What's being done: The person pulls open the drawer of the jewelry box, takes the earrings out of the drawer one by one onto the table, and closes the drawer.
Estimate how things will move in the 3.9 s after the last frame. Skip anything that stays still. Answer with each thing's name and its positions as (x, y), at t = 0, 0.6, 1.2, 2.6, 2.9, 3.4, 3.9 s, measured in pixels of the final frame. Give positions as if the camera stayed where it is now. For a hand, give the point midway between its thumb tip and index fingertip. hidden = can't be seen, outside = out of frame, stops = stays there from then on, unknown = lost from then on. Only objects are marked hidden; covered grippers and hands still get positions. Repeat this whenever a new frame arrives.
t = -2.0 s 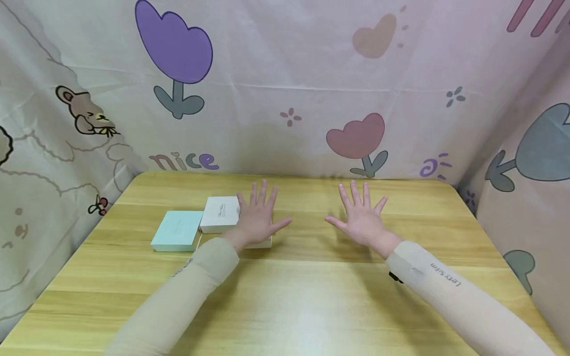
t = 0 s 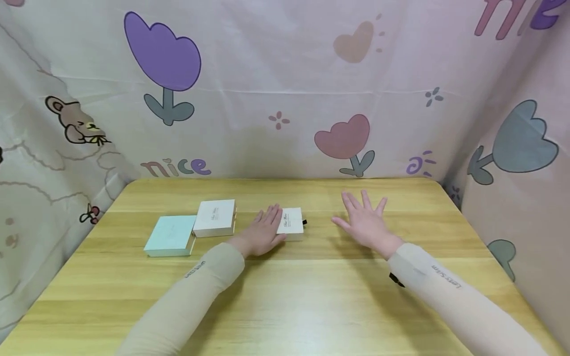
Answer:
small white jewelry box with black pull tab: (289, 222) hidden hidden (305, 222) stops
right hand: (332, 205) (312, 217) (314, 222) (328, 224) (335, 223) (337, 224) (325, 213)

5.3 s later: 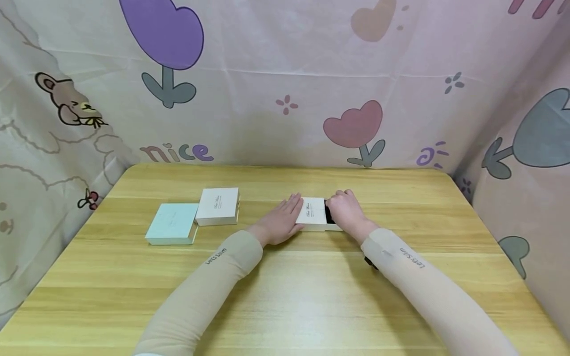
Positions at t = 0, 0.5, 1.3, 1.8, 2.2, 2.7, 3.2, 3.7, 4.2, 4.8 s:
small pearl earring: hidden (341, 194) hidden hidden hidden hidden (370, 204) stops
small pearl earring: (332, 219) (332, 219) (332, 219) (332, 219) (332, 219) (332, 219) (332, 219) hidden hidden (351, 193)
right hand: (330, 210) (341, 197) (371, 204) (367, 203) (370, 199) (359, 202) (329, 219) (328, 220) (328, 218) (349, 196)

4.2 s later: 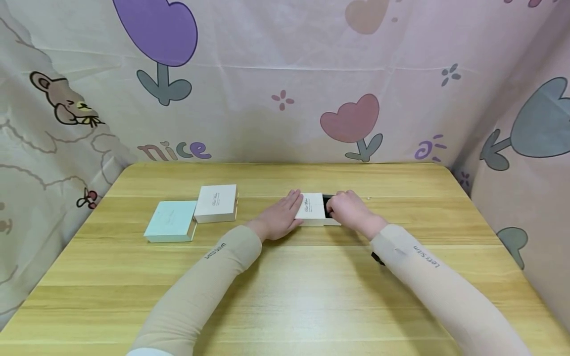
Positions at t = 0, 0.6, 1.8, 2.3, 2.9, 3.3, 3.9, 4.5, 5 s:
small pearl earring: hidden (348, 188) (374, 199) stops
right hand: (326, 213) (347, 190) (374, 202) (374, 202) (371, 187) (366, 190) unknown

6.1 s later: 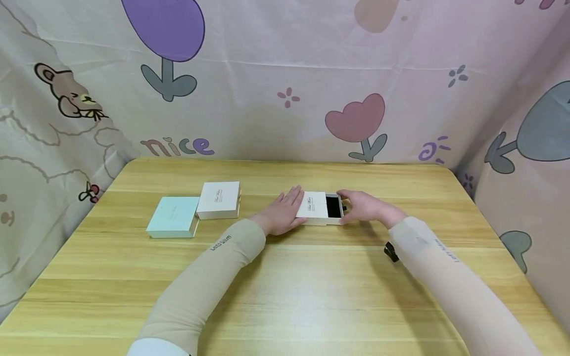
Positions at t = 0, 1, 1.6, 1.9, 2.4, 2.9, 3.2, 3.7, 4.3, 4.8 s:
small white jewelry box with black pull tab: hidden (313, 207) (311, 207) (311, 207) (318, 208) (329, 197) (332, 192) (333, 186) stops

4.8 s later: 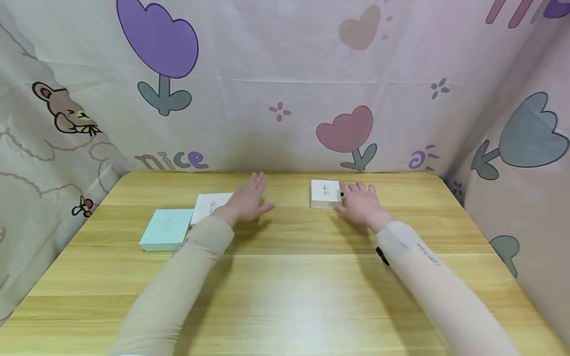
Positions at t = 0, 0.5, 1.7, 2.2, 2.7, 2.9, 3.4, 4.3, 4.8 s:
larger pale pink jewelry box: (211, 209) (215, 211) (253, 210) (263, 212) (274, 213) (275, 213) (278, 215) (288, 220) hidden
left hand: (264, 191) (220, 212) (260, 211) unknown
right hand: (332, 194) (341, 201) (343, 210) (344, 208) (346, 209) (346, 210) (346, 211) (340, 215) (320, 217)

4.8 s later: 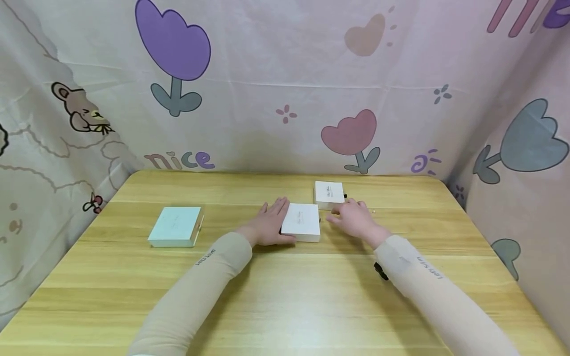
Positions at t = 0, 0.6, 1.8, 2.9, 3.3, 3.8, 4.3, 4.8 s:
right hand: (324, 217) (316, 223) (319, 226) (338, 225) (342, 226) stops

